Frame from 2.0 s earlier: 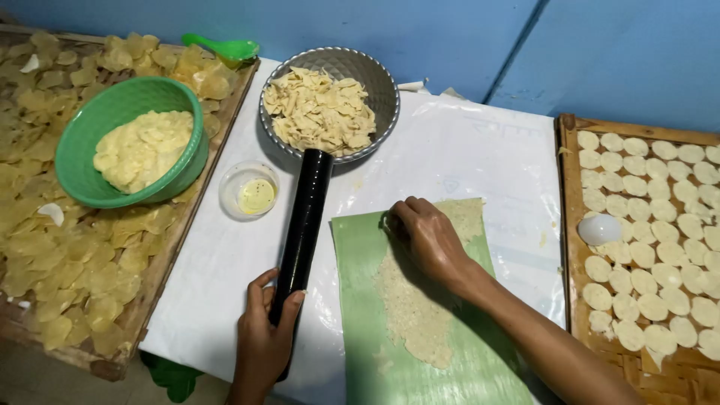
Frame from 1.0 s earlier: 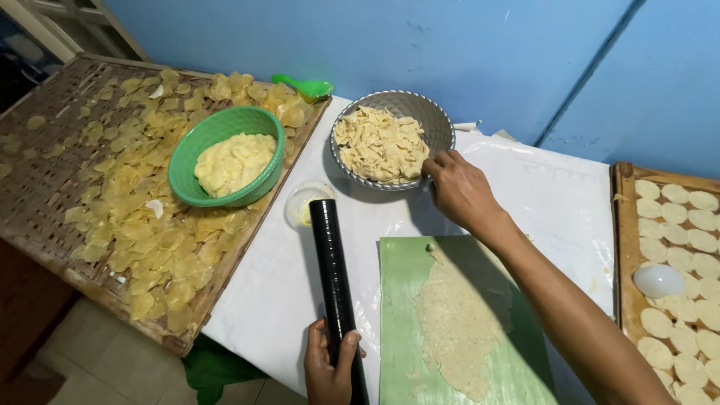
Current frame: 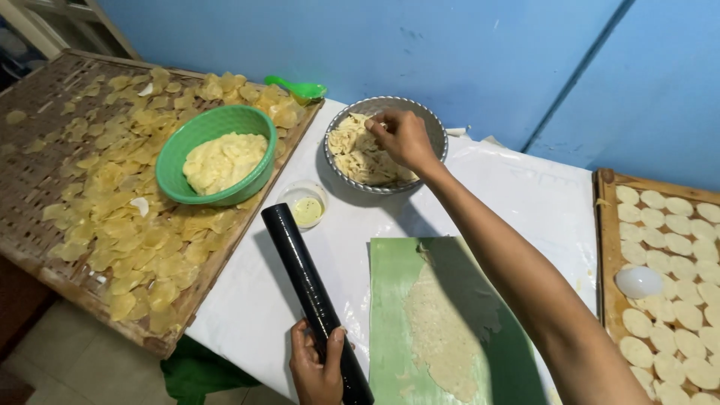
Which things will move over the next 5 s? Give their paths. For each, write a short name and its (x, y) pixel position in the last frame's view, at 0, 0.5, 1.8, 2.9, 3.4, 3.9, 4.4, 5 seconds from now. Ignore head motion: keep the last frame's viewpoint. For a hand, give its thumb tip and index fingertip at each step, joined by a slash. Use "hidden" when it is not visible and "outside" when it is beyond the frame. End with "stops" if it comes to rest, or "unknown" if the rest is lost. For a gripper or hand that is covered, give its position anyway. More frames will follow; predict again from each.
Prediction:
right hand: (367, 122)/(372, 132) (386, 131)/(372, 123) (377, 113)/(374, 112) (373, 159)/(366, 159) (383, 164)/(370, 155) (384, 151)/(374, 141) (361, 147)/(359, 163) (379, 143)/(384, 139)

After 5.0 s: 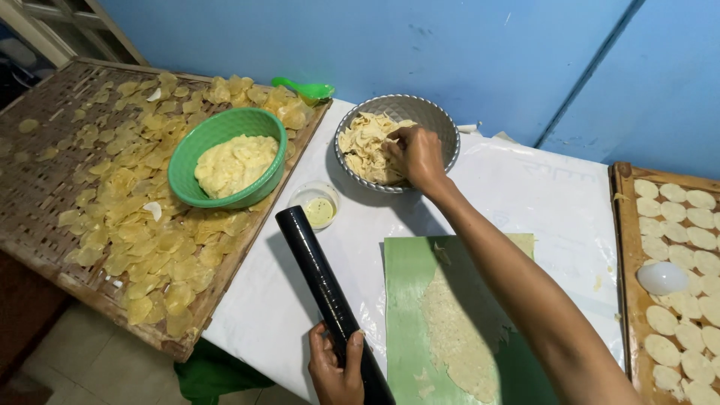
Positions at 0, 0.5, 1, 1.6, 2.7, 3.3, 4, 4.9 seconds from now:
black rolling pin: (333, 305) (332, 308) (334, 307) (335, 308) (360, 318) (381, 310) (376, 294) (405, 295)
green mat: (469, 327) (469, 327) (469, 327) (469, 327) (469, 327) (498, 347) (485, 349) (485, 349)
flattened dough sheet: (466, 317) (466, 317) (466, 317) (466, 317) (466, 317) (486, 309) (475, 306) (475, 306)
small dough scrap: hidden hidden (400, 150) (430, 256) (420, 283) (425, 290) hidden hidden
left hand: (358, 335)/(337, 322) (356, 335)/(337, 322) (357, 338)/(337, 324) (358, 338)/(341, 324) (384, 347)/(362, 337) (396, 355)/(373, 325) (367, 323)/(357, 285) (375, 313)/(390, 279)
right hand: (387, 143)/(391, 138) (388, 146)/(383, 144) (399, 156)/(402, 149) (440, 259)/(433, 251) (433, 287)/(427, 280) (437, 305)/(432, 297) (435, 305)/(431, 294) (484, 325)/(476, 308)

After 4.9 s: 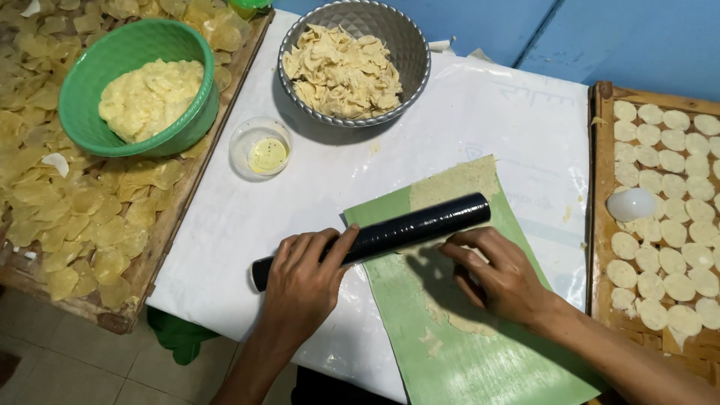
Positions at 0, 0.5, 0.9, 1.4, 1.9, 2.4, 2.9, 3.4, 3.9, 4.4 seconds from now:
black rolling pin: (371, 241) (379, 242) (379, 247) (379, 255) (379, 214) (387, 245) (378, 212) (378, 215) (392, 233) (389, 193)
left hand: (340, 262)/(354, 226) (376, 245)/(355, 199) (375, 263)/(354, 217) (348, 264)/(368, 241) (383, 205)/(359, 168) (391, 288)/(371, 233) (376, 234)/(364, 186) (374, 230)/(369, 196) (382, 249)/(379, 213) (384, 160)/(357, 135)
right hand: (455, 265)/(447, 249) (426, 212)/(429, 170) (426, 241)/(430, 188) (434, 262)/(434, 209) (412, 185)/(416, 152) (428, 266)/(430, 214) (407, 165)/(410, 142) (429, 177)/(423, 179) (426, 239)/(425, 204) (415, 144)/(424, 123)

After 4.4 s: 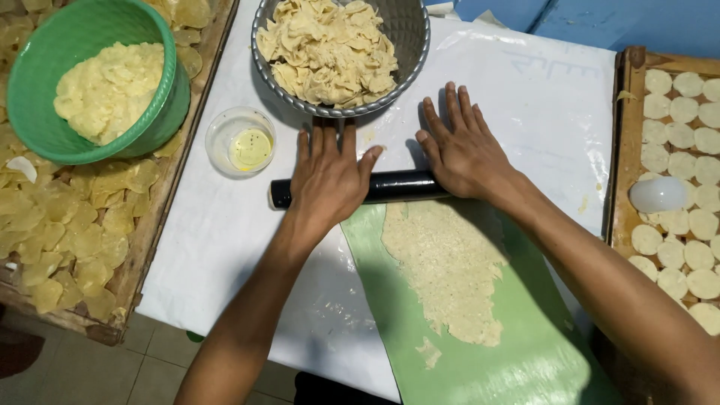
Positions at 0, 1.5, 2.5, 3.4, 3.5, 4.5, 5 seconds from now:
black rolling pin: (387, 187) (406, 234) (388, 153) (386, 143) stops
left hand: (380, 152)/(351, 123) (395, 259)/(370, 211) (337, 136)/(321, 150) (334, 128)/(323, 143) stops
right hand: (416, 133)/(425, 105) (435, 243)/(439, 191) (407, 178)/(417, 173) (412, 208)/(418, 197) (410, 216)/(415, 208) (407, 211)/(409, 201) (328, 61)/(333, 54)

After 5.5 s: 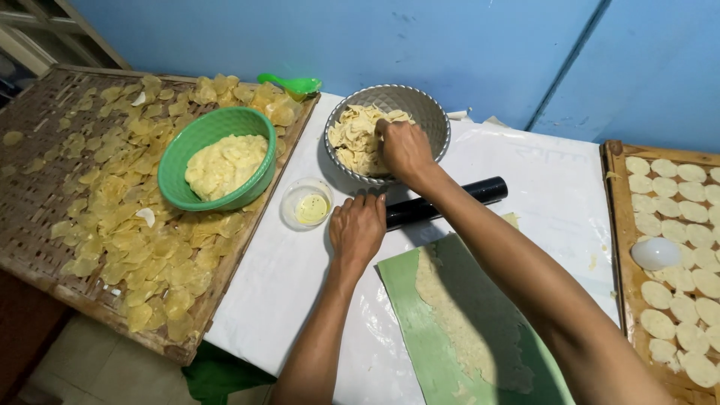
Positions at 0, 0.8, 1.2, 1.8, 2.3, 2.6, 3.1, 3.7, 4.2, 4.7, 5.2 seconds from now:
black rolling pin: (421, 209) (421, 214) (434, 222) (437, 264) (432, 269) (432, 265) (428, 250) (418, 237) (411, 216) (410, 211) (411, 209)
left hand: (382, 197)/(373, 207) (389, 202)/(376, 213) (407, 244)/(404, 212) (409, 291)/(404, 260) (415, 285)/(398, 246) (420, 282)/(395, 241) (407, 240)/(383, 212) (404, 244)/(388, 219) (383, 208)/(376, 207) (380, 202)/(371, 208) (382, 202)/(371, 207)
right hand: (382, 143)/(380, 139) (443, 273)/(445, 265) (445, 299)/(437, 286) (469, 310)/(465, 290) (454, 268)/(451, 225) (449, 266)/(450, 225) (436, 220)/(438, 193) (425, 189)/(436, 173) (452, 209)/(460, 207) (421, 240)/(423, 240) (402, 247)/(406, 248)

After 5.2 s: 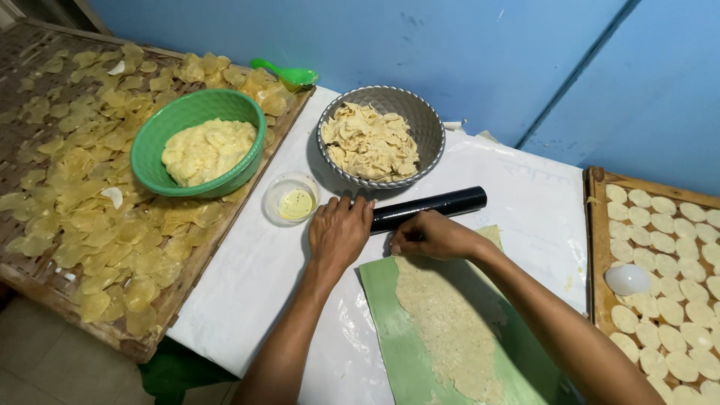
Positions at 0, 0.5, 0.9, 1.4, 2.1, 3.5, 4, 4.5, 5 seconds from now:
left hand: (372, 205)/(360, 208) (372, 204)/(360, 209) (373, 205)/(360, 210) (375, 206)/(360, 211) (375, 204)/(361, 211) (375, 204)/(360, 210) (373, 203)/(359, 209) (379, 207)/(355, 200) (386, 216)/(386, 187)
right hand: (389, 252)/(393, 253) (407, 235)/(400, 229) (398, 180)/(402, 175) (396, 176)/(407, 182) (408, 153)/(409, 159) (393, 173)/(398, 169) (418, 186)/(411, 186) (400, 177)/(403, 174) (392, 182)/(396, 174)

